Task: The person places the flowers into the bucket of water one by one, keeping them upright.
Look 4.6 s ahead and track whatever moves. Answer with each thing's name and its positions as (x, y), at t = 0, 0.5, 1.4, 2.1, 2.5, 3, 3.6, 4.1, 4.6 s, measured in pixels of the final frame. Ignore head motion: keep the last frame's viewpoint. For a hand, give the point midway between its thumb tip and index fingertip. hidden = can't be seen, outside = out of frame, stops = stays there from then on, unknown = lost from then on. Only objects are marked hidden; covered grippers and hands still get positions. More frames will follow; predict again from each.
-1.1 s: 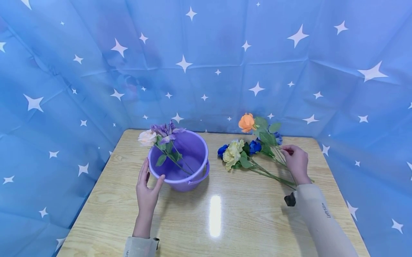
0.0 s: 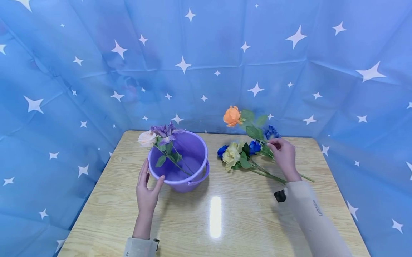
orange rose: (250, 128) (239, 125) (206, 120) (179, 117) (162, 119) (143, 122) (124, 126) (135, 131) (145, 127)
right hand: (273, 143) (262, 139) (231, 133) (207, 128) (193, 127) (177, 130) (160, 134) (168, 139) (175, 139)

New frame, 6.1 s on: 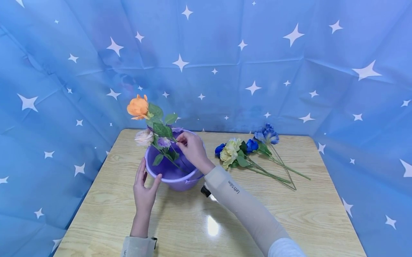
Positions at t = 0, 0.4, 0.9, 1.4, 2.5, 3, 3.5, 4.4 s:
orange rose: (157, 126) (159, 126) (162, 133) stops
right hand: (181, 142) (182, 143) (186, 142) (193, 138) (211, 130) (226, 126) (240, 123) (268, 125)

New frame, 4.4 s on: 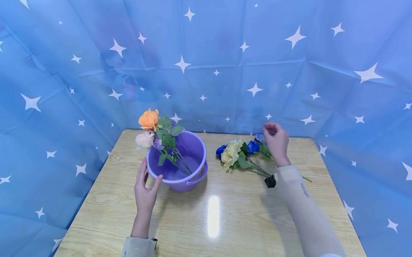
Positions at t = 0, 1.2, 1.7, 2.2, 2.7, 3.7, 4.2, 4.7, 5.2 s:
blue iris flower: (261, 137) (261, 137) (261, 137) (270, 138) (270, 138) (269, 134) (266, 131) (262, 128) (255, 128)
right hand: (269, 126) (284, 145) (284, 152) (284, 156) (285, 158) (286, 155) (284, 151) (280, 149) (275, 148)

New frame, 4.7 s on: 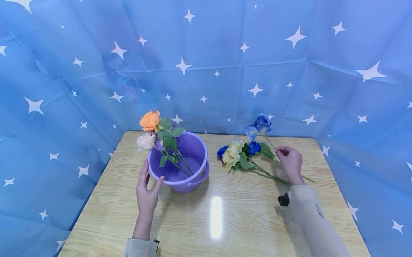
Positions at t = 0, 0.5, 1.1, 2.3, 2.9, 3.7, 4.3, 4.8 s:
blue iris flower: (261, 129) (256, 128) (245, 128) (218, 125) (203, 121) (178, 120) (165, 113) (149, 107)
right hand: (282, 149) (277, 149) (266, 148) (240, 143) (227, 140) (209, 134) (199, 128) (184, 124)

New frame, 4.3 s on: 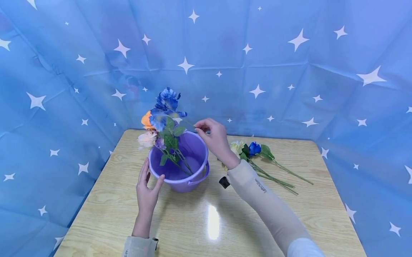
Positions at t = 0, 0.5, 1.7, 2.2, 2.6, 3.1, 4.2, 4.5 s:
blue iris flower: (167, 111) (152, 105) (146, 111) (150, 115) (153, 118) (166, 149) (166, 155) (166, 155)
right hand: (201, 127) (187, 123) (178, 129) (181, 133) (182, 136) (187, 140) (211, 135) (221, 136)

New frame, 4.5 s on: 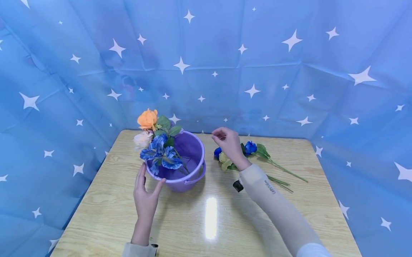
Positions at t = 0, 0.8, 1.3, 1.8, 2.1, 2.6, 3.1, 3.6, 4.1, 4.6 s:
right hand: (217, 135) (245, 140) (266, 145) (279, 152) (281, 155) (284, 159) (284, 161) (282, 162) (281, 166) (279, 167)

